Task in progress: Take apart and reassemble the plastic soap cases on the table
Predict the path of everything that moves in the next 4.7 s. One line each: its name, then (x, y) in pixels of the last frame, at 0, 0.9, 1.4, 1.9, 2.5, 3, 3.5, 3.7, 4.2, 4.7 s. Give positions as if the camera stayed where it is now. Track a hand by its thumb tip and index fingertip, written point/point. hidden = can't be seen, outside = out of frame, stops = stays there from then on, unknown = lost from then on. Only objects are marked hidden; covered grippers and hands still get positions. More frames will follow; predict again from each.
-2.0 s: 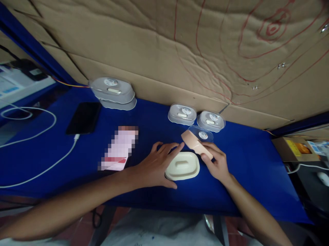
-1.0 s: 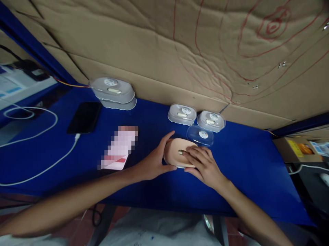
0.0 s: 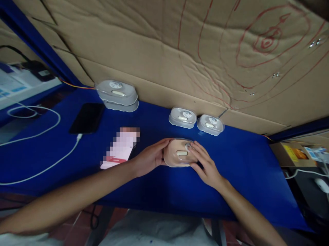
pink soap case tray: (179, 153) (184, 155) (243, 142) (216, 127) (212, 126) stops
clear lid of pink case: (182, 149) (187, 152) (245, 141) (218, 125) (214, 123) stops
grey soap case tray: (182, 118) (182, 118) (184, 127) (186, 154) (184, 158) (185, 158) (199, 144) (207, 143) (182, 155) (180, 150)
cream base of grey case: hidden hidden hidden hidden (185, 157) (185, 158) (182, 158) (179, 159) (184, 154) (181, 149)
clear lid of grey case: (184, 115) (184, 115) (185, 124) (188, 151) (187, 152) (195, 139) (205, 137) (205, 137) (205, 137) (198, 140)
left hand: (171, 140)/(177, 140) (176, 144)/(180, 137) (180, 133)/(182, 122) (178, 164)/(182, 142) (176, 173)/(180, 140) (177, 173)/(180, 141) (177, 172)/(176, 137) (175, 154)/(176, 145) (174, 143)/(178, 142) (175, 143)/(179, 143)
right hand: (193, 163)/(191, 148) (193, 168)/(187, 155) (247, 152)/(250, 141) (210, 143)/(216, 128) (192, 162)/(191, 145) (193, 163)/(190, 152) (205, 154)/(197, 151) (220, 146)/(205, 145) (185, 170)/(179, 159) (196, 154)/(198, 137)

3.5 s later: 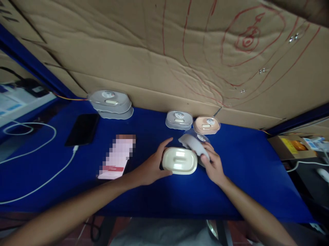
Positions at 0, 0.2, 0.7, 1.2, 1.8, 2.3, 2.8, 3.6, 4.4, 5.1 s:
grey soap case tray: (194, 145) (202, 144) (179, 157) (176, 153) (176, 157) (178, 157) (207, 163) (219, 128) (205, 126) (205, 126)
cream base of grey case: (179, 161) (176, 162) (181, 156) (177, 152) (178, 156) (179, 156) hidden hidden hidden hidden
clear lid of grey case: (199, 137) (199, 137) (199, 137) (193, 141) (179, 153) (180, 154) (208, 161) (220, 125) (206, 123) (206, 123)
grey soap case tray: (179, 121) (179, 121) (179, 121) (179, 121) (179, 121) (179, 121) (180, 121) (180, 159) (178, 165) (179, 157)
clear lid of grey case: (179, 118) (179, 118) (179, 118) (179, 118) (179, 118) (179, 118) (180, 118) (181, 156) (188, 142) (192, 139)
left hand: (175, 175)/(172, 140) (171, 157)/(172, 148) (169, 146)/(174, 145) (169, 146)/(175, 146) (167, 145)/(176, 148) (168, 144)/(173, 142) (182, 134)/(186, 122) (170, 171)/(177, 160) (171, 178)/(174, 144) (175, 161)/(174, 141)
right hand: (201, 155)/(193, 152) (216, 145)/(201, 145) (183, 172)/(176, 161) (194, 155)/(194, 138) (189, 170)/(183, 154) (187, 171)/(182, 156) (214, 176)/(211, 161) (224, 136)/(223, 125) (195, 155)/(193, 141) (189, 166)/(183, 157)

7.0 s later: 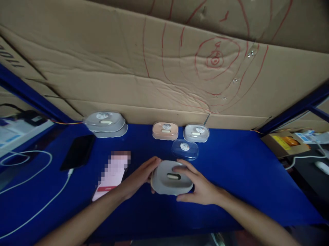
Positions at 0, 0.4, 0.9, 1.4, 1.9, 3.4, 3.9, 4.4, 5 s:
pink soap case tray: (165, 131) (165, 131) (165, 131) (165, 131) (165, 131) (165, 131) (166, 137) (173, 167) (173, 173)
clear lid of pink case: (166, 128) (166, 128) (166, 128) (166, 128) (166, 128) (166, 128) (167, 134) (173, 165) (173, 170)
grey soap case tray: (196, 134) (196, 134) (196, 134) (196, 134) (196, 134) (196, 134) (196, 134) (186, 139) (186, 139)
clear lid of grey case: (198, 131) (198, 131) (198, 131) (198, 131) (198, 131) (198, 131) (198, 131) (187, 136) (188, 137)
grey soap case tray: (172, 178) (172, 173) (172, 171) (170, 171) (163, 167) (220, 160) (225, 135) stops
cream base of grey case: (173, 176) (173, 171) (174, 169) (173, 170) (165, 166) hidden hidden hidden hidden
clear lid of grey case: (185, 149) (185, 149) (185, 149) (185, 149) (189, 147) (220, 156) (225, 132) stops
left hand: (162, 158)/(165, 167) (160, 160)/(167, 156) (158, 158)/(168, 155) (159, 160)/(168, 154) (152, 157)/(158, 153) (170, 176)/(174, 163) (167, 150)/(170, 137) (169, 179)/(174, 164) (167, 187)/(173, 166)
right hand: (179, 200)/(174, 170) (176, 197)/(173, 168) (177, 193)/(175, 165) (179, 189)/(175, 161) (191, 160)/(188, 148) (228, 172)/(224, 160) (234, 141)/(238, 129) (193, 160)/(192, 150) (194, 151)/(191, 139)

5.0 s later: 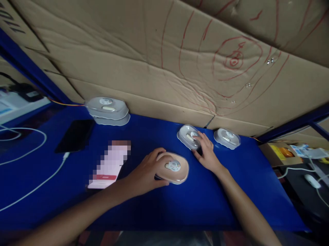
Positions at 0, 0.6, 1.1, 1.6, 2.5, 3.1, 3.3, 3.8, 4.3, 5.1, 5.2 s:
pink soap case tray: (172, 169) (156, 147) (171, 158) (172, 157) (176, 155) (181, 152) (192, 148) (183, 153) (188, 156) (177, 171) (176, 173)
cream base of pink case: hidden hidden hidden (172, 157) (178, 165) (173, 168) (169, 169) (166, 173) (166, 174) stops
clear lid of pink case: (173, 166) (156, 145) (173, 155) (182, 141) (181, 147) (184, 144) (195, 140) (186, 150) (197, 142) (210, 153) (210, 153)
grey soap case tray: (189, 137) (188, 153) (201, 133) stops
clear lid of grey case: (191, 135) (190, 150) (202, 131) stops
left hand: (165, 182)/(173, 162) (154, 157)/(155, 141) (164, 170)/(167, 148) (169, 166)/(162, 140) (172, 171)/(166, 142) (171, 178)/(167, 143) (159, 186)/(168, 151) (170, 177)/(170, 149) (159, 197)/(173, 160) (177, 189)/(172, 150) (177, 191)/(171, 149)
right hand: (195, 150)/(193, 138) (194, 159)/(193, 149) (180, 169)/(178, 149) (193, 151)/(187, 145) (184, 164)/(184, 150) (192, 152)/(188, 147) (202, 148)/(198, 143) (188, 163)/(190, 149) (205, 152)/(205, 143) (182, 190)/(177, 165) (180, 194)/(175, 168)

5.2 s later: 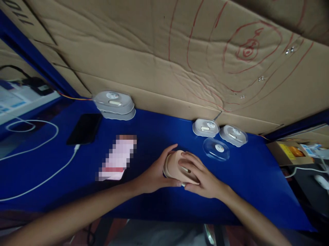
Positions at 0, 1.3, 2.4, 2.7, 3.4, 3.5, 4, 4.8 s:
pink soap case tray: (181, 167) (180, 166) (180, 163) (178, 134) (181, 124) stops
cream base of pink case: (171, 171) (183, 166) hidden hidden hidden hidden hidden hidden
clear lid of pink case: (216, 149) (181, 164) (182, 161) (180, 132) (182, 121) stops
grey soap case tray: (233, 136) (233, 136) (233, 136) (233, 136) (236, 146) (228, 155) (179, 163) (182, 165)
clear lid of grey case: (234, 133) (234, 133) (234, 133) (234, 133) (238, 144) (231, 152) (193, 149) (202, 146)
left hand: (182, 185)/(177, 144) (182, 182)/(179, 148) (178, 177)/(179, 148) (173, 167)/(178, 149) (174, 169)/(180, 160) (175, 172)/(181, 159) (173, 177)/(175, 147) (180, 185)/(177, 149)
right hand: (185, 188)/(180, 163) (179, 183)/(183, 153) (182, 179)/(180, 161) (179, 147)/(178, 132) (237, 154)/(242, 143) (228, 164)/(234, 150) (194, 163)/(196, 146) (185, 187)/(181, 163)

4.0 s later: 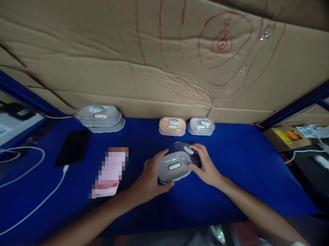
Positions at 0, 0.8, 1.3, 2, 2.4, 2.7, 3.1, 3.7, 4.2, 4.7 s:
pink soap case tray: (172, 127) (172, 127) (172, 127) (172, 127) (172, 127) (172, 127) (172, 127) (173, 128) (176, 167) (176, 168)
clear lid of pink case: (173, 124) (173, 124) (173, 124) (173, 124) (173, 124) (173, 124) (173, 124) (173, 125) (177, 164) (196, 147)
grey soap case tray: (174, 167) (176, 169) (200, 145) (175, 170) (172, 166) (173, 169) (176, 169) (240, 135) (194, 131) (183, 129)
clear lid of grey case: (186, 151) (195, 146) (195, 146) (195, 146) (196, 144) (177, 161) (177, 165) (241, 132) (194, 127) (184, 126)
left hand: (171, 182)/(168, 152) (176, 190)/(169, 153) (170, 184)/(164, 145) (175, 193)/(169, 149) (171, 179)/(167, 148) (174, 186)/(170, 150) (176, 188)/(171, 153) (172, 136)/(175, 124) (169, 180)/(176, 156) (173, 178)/(165, 146)
right hand: (189, 165)/(190, 147) (183, 191)/(175, 167) (210, 151)/(195, 140) (182, 192)/(179, 163) (198, 153)/(196, 138) (188, 174)/(185, 152) (183, 186)/(178, 160) (242, 142)/(245, 131) (198, 145)/(201, 125) (202, 147)/(195, 137)

